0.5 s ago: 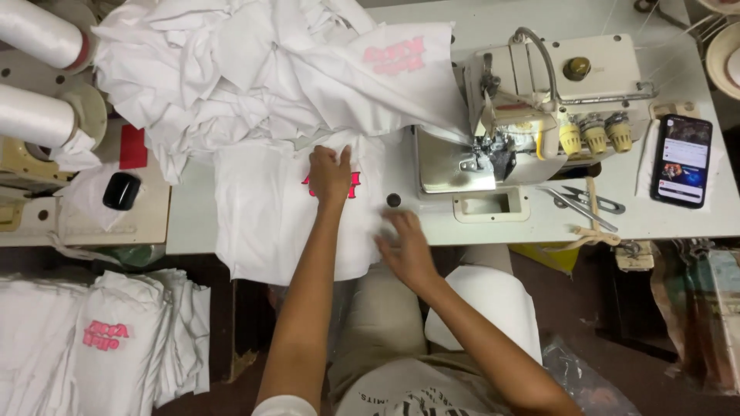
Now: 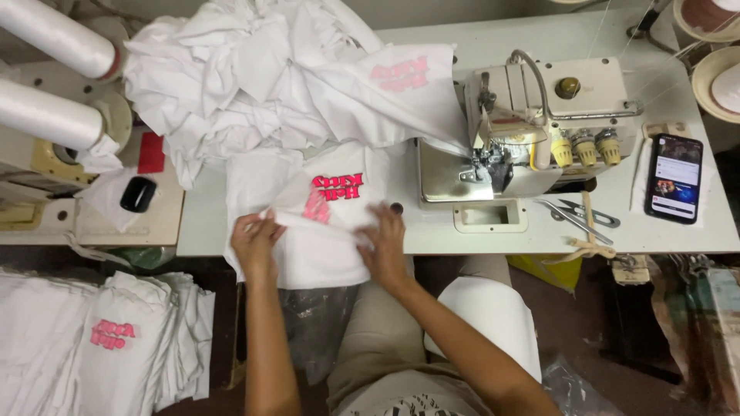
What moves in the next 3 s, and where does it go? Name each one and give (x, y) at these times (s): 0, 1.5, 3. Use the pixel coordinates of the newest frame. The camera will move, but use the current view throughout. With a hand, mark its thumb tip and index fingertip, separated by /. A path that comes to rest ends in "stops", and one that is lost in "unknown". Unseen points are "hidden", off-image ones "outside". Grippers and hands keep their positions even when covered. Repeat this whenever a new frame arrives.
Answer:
white fabric panel with pink Hello Kitty print: (318, 243) (406, 222) (406, 222)
left hand: (274, 208)/(265, 212) (450, 323)/(451, 313) (451, 323)/(456, 320)
right hand: (354, 242)/(357, 231) (498, 306)/(493, 303) (460, 356)/(462, 329)

